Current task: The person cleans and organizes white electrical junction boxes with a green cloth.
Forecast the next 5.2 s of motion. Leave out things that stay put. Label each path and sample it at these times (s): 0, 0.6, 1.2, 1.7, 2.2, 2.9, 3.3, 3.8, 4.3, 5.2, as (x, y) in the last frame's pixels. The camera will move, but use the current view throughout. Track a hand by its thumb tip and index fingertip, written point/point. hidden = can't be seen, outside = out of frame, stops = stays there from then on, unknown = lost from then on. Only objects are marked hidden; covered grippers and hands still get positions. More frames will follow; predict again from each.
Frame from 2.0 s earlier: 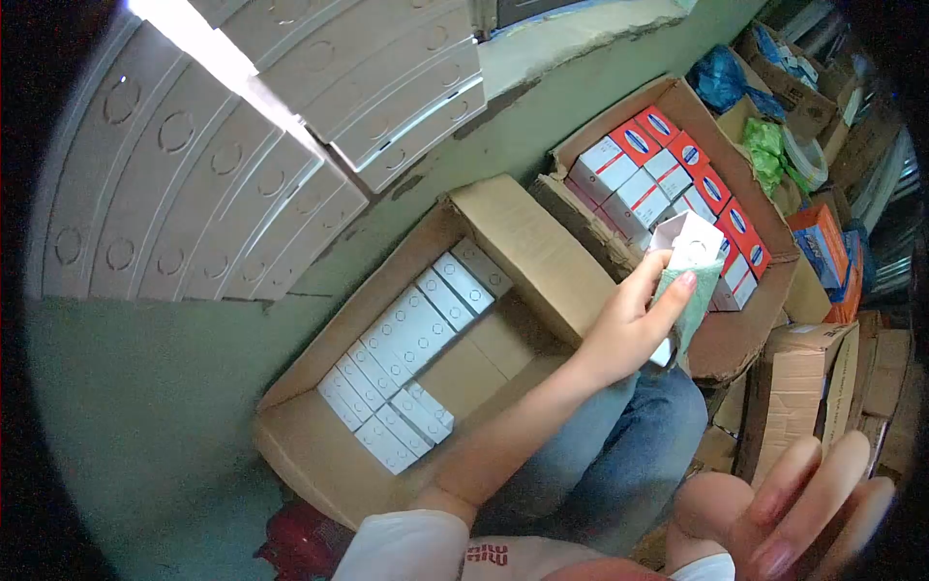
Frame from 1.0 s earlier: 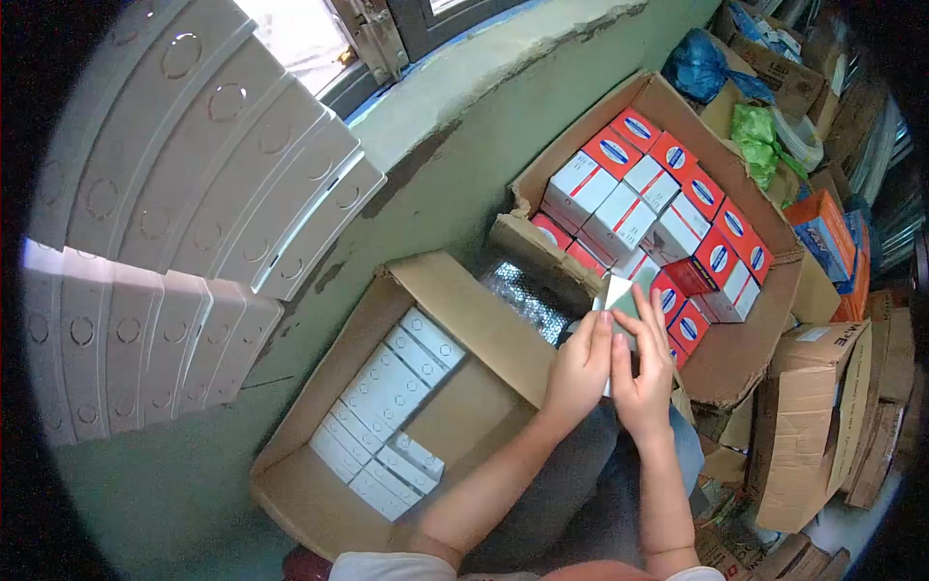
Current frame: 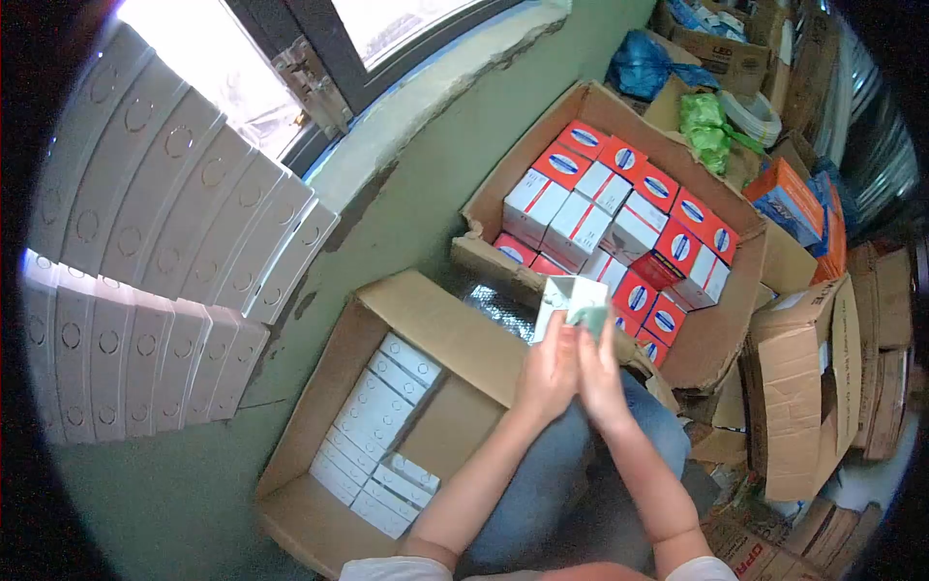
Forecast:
white electrical junction box: (566, 308) (605, 337) (582, 323) (570, 315) (584, 337) (590, 359) (586, 324) (582, 338) (576, 336) (568, 316)
green cloth: (588, 318) (617, 333) (596, 348) (591, 338) (603, 329) (610, 319) (586, 341) (671, 341) (631, 322) (599, 363)
left hand: (570, 327)/(572, 313) (603, 352)/(606, 333) (534, 307)/(575, 311) (523, 309)/(562, 304) (575, 327)/(582, 331) (561, 335)/(596, 315) (531, 319)/(580, 303) (569, 318)/(582, 314) (550, 318)/(572, 308) (522, 302)/(560, 292)
right hand: (584, 329)/(601, 300) (612, 339)/(613, 316) (569, 404)/(575, 355) (571, 383)/(572, 343) (581, 370)/(617, 328) (614, 328)/(635, 285) (575, 372)/(593, 327) (676, 348)/(692, 323) (619, 352)/(634, 305) (592, 398)/(586, 355)

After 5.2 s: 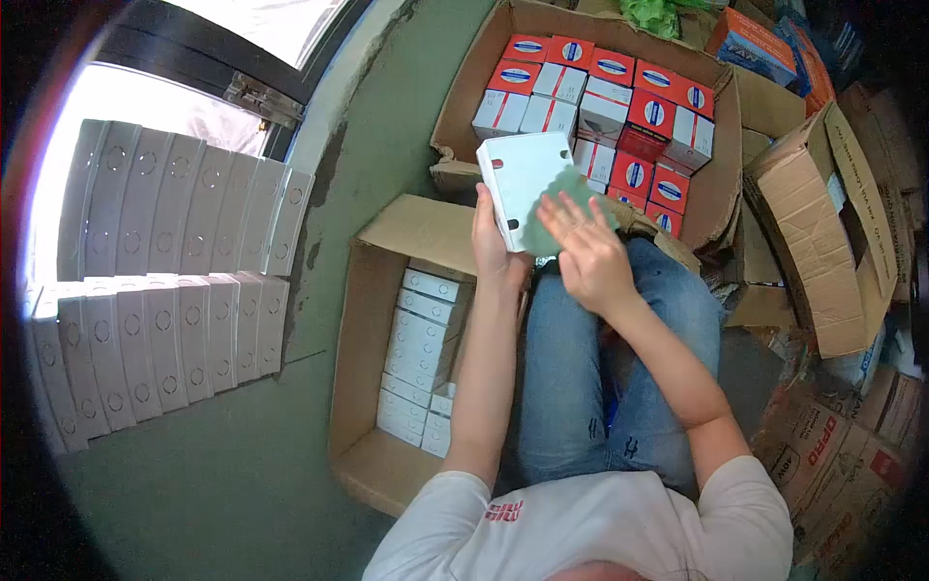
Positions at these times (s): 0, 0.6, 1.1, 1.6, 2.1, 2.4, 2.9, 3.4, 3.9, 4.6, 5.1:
white electrical junction box: (527, 186) (530, 189) (552, 200) (526, 188) (532, 191) (553, 197) (569, 203) (608, 193) (602, 185) (573, 168) (580, 163)
green cloth: (560, 212) (555, 223) (593, 166) (549, 223) (550, 193) (572, 182) (586, 167) (621, 154) (618, 155) (594, 157) (620, 130)
left hand: (480, 186)/(513, 168) (482, 185)/(508, 172) (500, 185)/(532, 173) (472, 190)/(500, 174) (500, 190)/(518, 178) (539, 192)/(552, 195) (573, 207)/(573, 203) (597, 190)/(599, 177) (589, 176)/(594, 151) (566, 146)/(581, 163) (555, 148)/(575, 159)
right hand: (568, 248)/(544, 207) (567, 258)/(538, 222) (607, 202)/(586, 151) (563, 264)/(527, 226) (555, 232)/(529, 183) (585, 208)/(572, 152) (611, 171)/(590, 147) (648, 163)/(624, 142) (642, 166)/(627, 138) (613, 169)/(593, 137) (620, 156)/(601, 123)

